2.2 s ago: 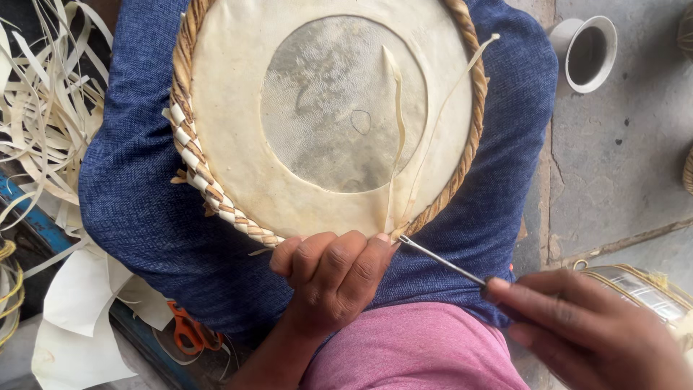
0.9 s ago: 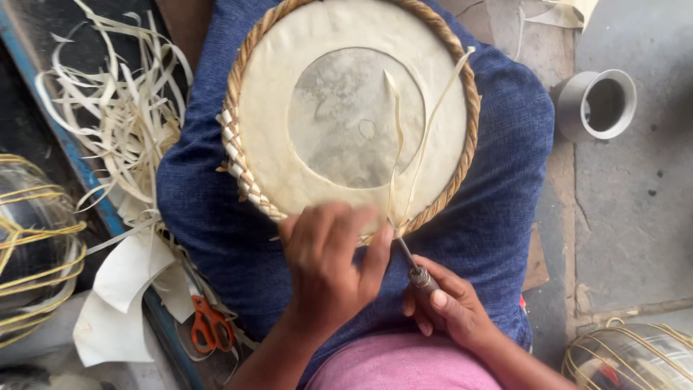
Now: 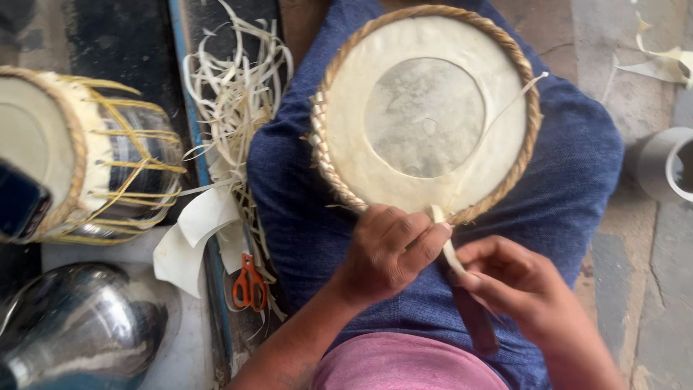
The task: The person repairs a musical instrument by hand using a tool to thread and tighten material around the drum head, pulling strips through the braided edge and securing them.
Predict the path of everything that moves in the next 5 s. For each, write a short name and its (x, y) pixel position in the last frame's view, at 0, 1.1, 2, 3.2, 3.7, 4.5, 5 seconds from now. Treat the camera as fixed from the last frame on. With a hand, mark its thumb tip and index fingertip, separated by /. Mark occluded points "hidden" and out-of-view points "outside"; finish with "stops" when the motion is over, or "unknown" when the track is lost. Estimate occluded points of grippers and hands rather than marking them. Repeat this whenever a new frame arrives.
steel drum with braided hide head: (426, 117) (422, 110) (422, 110) (451, 119) (431, 119) (425, 119) (426, 127)
wooden-handled awl: (468, 303) (468, 303) (449, 272) hidden (640, 203) stops
pale hide lacing strip: (448, 247) (440, 241) (420, 187) (453, 240) (428, 246) (426, 251) (432, 260)
left hand: (437, 245)/(444, 231) (474, 284)/(466, 277) (418, 213)/(403, 214) (444, 228)/(436, 219) (422, 227)/(414, 225) (426, 240)/(411, 224) (422, 244)/(409, 232)
right hand: (469, 280)/(459, 265) (484, 298)/(457, 263) (446, 296)/(427, 267) (553, 304)/(565, 285) (458, 259)/(442, 260) (447, 273)/(424, 270) (457, 268)/(428, 276)

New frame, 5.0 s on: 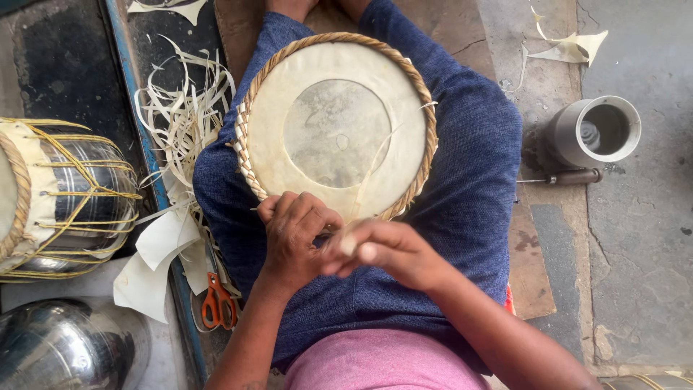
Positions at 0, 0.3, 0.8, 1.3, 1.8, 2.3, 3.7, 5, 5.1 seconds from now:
wooden-handled awl: (561, 179) (561, 179) (561, 179) (561, 179) (579, 164) (687, 233) (265, 141) (281, 175) (282, 177)
pale hide lacing strip: (348, 245) (401, 291) (358, 252) (373, 245) stops
left hand: (352, 235)/(336, 226) (348, 238)/(342, 227) (348, 237)/(343, 232) (354, 237)/(343, 220) (354, 241)/(343, 222) (354, 242)/(344, 224) (368, 227)/(365, 220) (378, 224)/(367, 222) (378, 224)/(366, 224)
right hand: (369, 249)/(349, 260) (380, 253)/(359, 260) (373, 252)/(371, 275) (596, 167)/(616, 164) (569, 159)/(619, 155) (631, 195)/(632, 196) (328, 167)/(338, 167) (267, 149)/(252, 159) (273, 147)/(262, 156)

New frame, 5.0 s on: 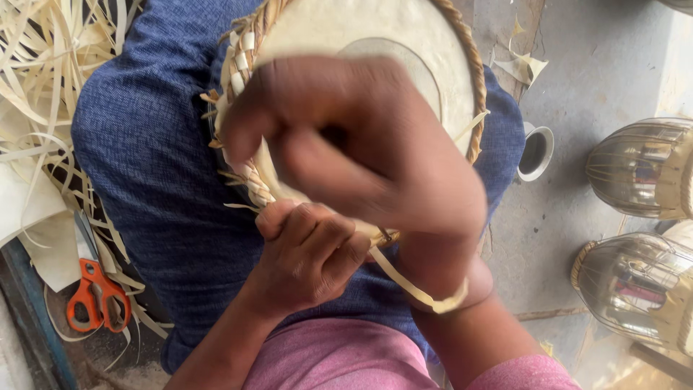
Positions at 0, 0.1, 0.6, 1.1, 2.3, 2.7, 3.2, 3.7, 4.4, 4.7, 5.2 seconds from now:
steel drum with braided hide head: (357, 114) (354, 115) (351, 120) (360, 126) (358, 119) (360, 107) (362, 103) (358, 98) (352, 95) (357, 99) (366, 90)
wooden-handled awl: (390, 230) (382, 229) (451, 238) (492, 271) (499, 284) (495, 296) (483, 291) (483, 283) (474, 282) (470, 286) (450, 281)
left hand: (377, 247)/(361, 243) (377, 248)/(359, 245) (357, 246)/(359, 247) (361, 259)/(364, 258) (353, 261)/(359, 257) (359, 255)/(365, 243) (361, 246)/(367, 237) (357, 244)/(363, 235) (354, 241)/(360, 232) (356, 243)/(361, 235) (359, 247)/(350, 236)
right hand: (297, 133)/(251, 147) (297, 127)/(258, 137) (599, 261)/(601, 265) (548, 295)/(510, 264) (551, 321)/(500, 292) (528, 338)/(484, 297) (510, 334)/(485, 290) (514, 336)/(470, 292) (504, 337)/(472, 290) (488, 342)/(465, 296) (470, 333)/(447, 285)

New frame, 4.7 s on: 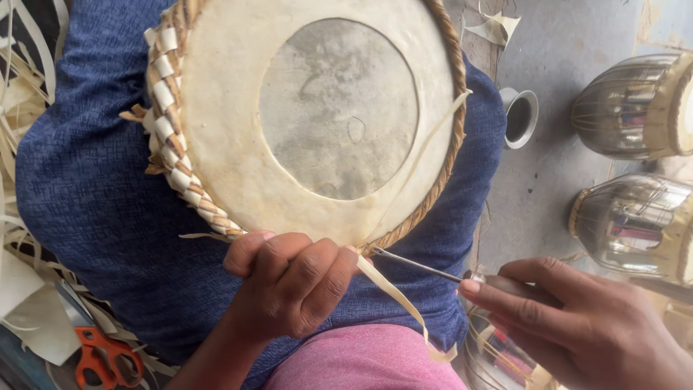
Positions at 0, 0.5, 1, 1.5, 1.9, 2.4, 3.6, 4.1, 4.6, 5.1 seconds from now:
steel drum with braided hide head: (314, 114) (303, 104) (295, 98) (288, 96) (283, 90) (290, 85) (308, 93) (310, 82) stops
wooden-handled awl: (473, 282) (452, 284) (422, 307) (453, 295) (436, 308) (401, 297) (423, 324) (423, 324) (426, 304) (341, 266)
pale hide lacing strip: (415, 163) (415, 163) (415, 163) (415, 163) (415, 163) (415, 163) (416, 261) (488, 236) (421, 195) (380, 176)
left hand: (346, 259)/(349, 251) (350, 262)/(338, 254) (347, 258)/(339, 251) (332, 254)/(333, 254) (330, 256)/(326, 254) (335, 259)/(328, 249) (367, 234)/(386, 226) (453, 305)/(424, 272) (373, 243)/(359, 244) (327, 218)/(313, 216)
right hand: (499, 333)/(469, 291) (479, 330)/(448, 285) (425, 352)/(423, 310) (463, 342)/(428, 304) (418, 345)/(403, 316) (385, 334)/(390, 295) (384, 277)/(356, 283) (416, 284)/(426, 259) (421, 296)/(439, 230) (350, 305)/(317, 263)

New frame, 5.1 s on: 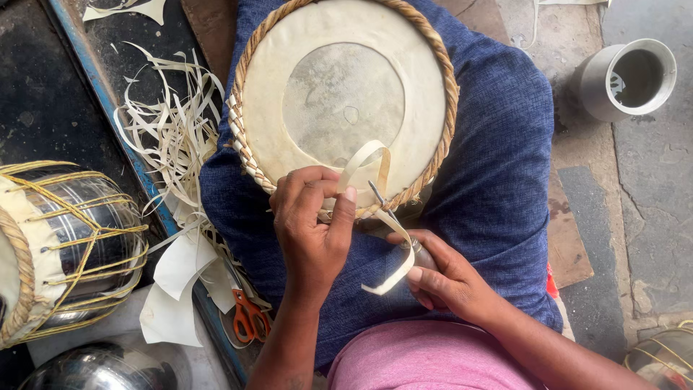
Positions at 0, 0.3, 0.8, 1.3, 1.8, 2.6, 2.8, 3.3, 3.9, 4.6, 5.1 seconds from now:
steel drum with braided hide head: (343, 106) (343, 106) (343, 106) (343, 106) (343, 106) (344, 100) (337, 97) (349, 107) (350, 114) (357, 112) (350, 108)
wooden-handled awl: (409, 241) (409, 242) (408, 241) (410, 249) (425, 271) (473, 287) (588, 257) (559, 230) stops
pale hide lacing strip: (366, 153) (369, 147) (373, 146) (384, 154) (379, 156) (400, 220) (405, 222) (394, 228) (369, 233) (416, 283) (451, 226)
left hand: (352, 189)/(343, 189) (360, 184)/(351, 186) (359, 183)/(350, 186) (377, 187)/(367, 189) (371, 189)/(362, 189) (380, 199)/(372, 194) (381, 201)/(375, 200) (378, 210)/(371, 208) (365, 211)/(355, 212) (351, 230)/(359, 206) (360, 219)/(363, 215)
right hand: (412, 271)/(392, 238) (407, 271)/(390, 237) (406, 270)/(391, 236) (400, 270)/(401, 225) (385, 195)/(386, 180) (478, 331)/(461, 298) (555, 279)/(565, 257) (440, 233)/(433, 223) (378, 249)/(373, 259) (410, 267)/(393, 257) (413, 267)/(403, 268)

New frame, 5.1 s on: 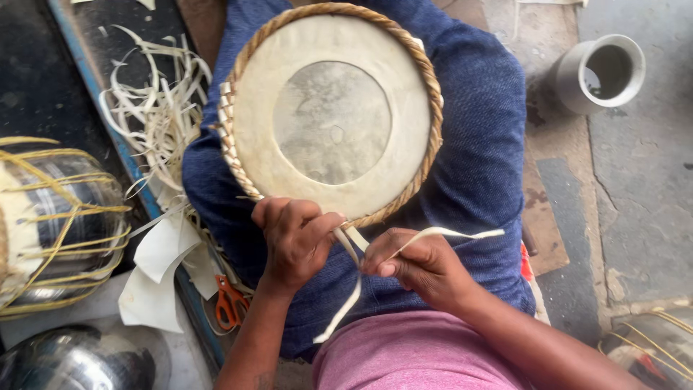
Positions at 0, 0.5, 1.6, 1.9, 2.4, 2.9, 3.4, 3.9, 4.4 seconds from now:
steel drum with braided hide head: (331, 117) (336, 128) (325, 127) (314, 126) (300, 124) (302, 127) (307, 132) (310, 129) (327, 127)
wooden-handled awl: (528, 238) (534, 236) (416, 181) (404, 177) (390, 171) (395, 167) (380, 157) (361, 148) (330, 163)
pale hide lacing strip: (354, 290) (241, 80) (260, 34) stops
pale hide lacing strip: (422, 233) (349, 52) (338, 19) stops
left hand: (337, 223)/(339, 220) (325, 136)/(296, 130) (356, 153)/(305, 109) (358, 144)/(301, 104) (346, 128)/(293, 105) (340, 115)/(289, 107) (333, 110)/(283, 103) (313, 102)/(273, 100) (295, 91)/(268, 99)
right hand: (384, 271)/(376, 272) (524, 238)/(532, 221) (429, 219)/(428, 163) (415, 216)/(404, 163) (390, 196)/(389, 160) (392, 201)/(398, 156) (380, 190)/(381, 148) (361, 177)/(363, 134) (335, 203)/(334, 160)

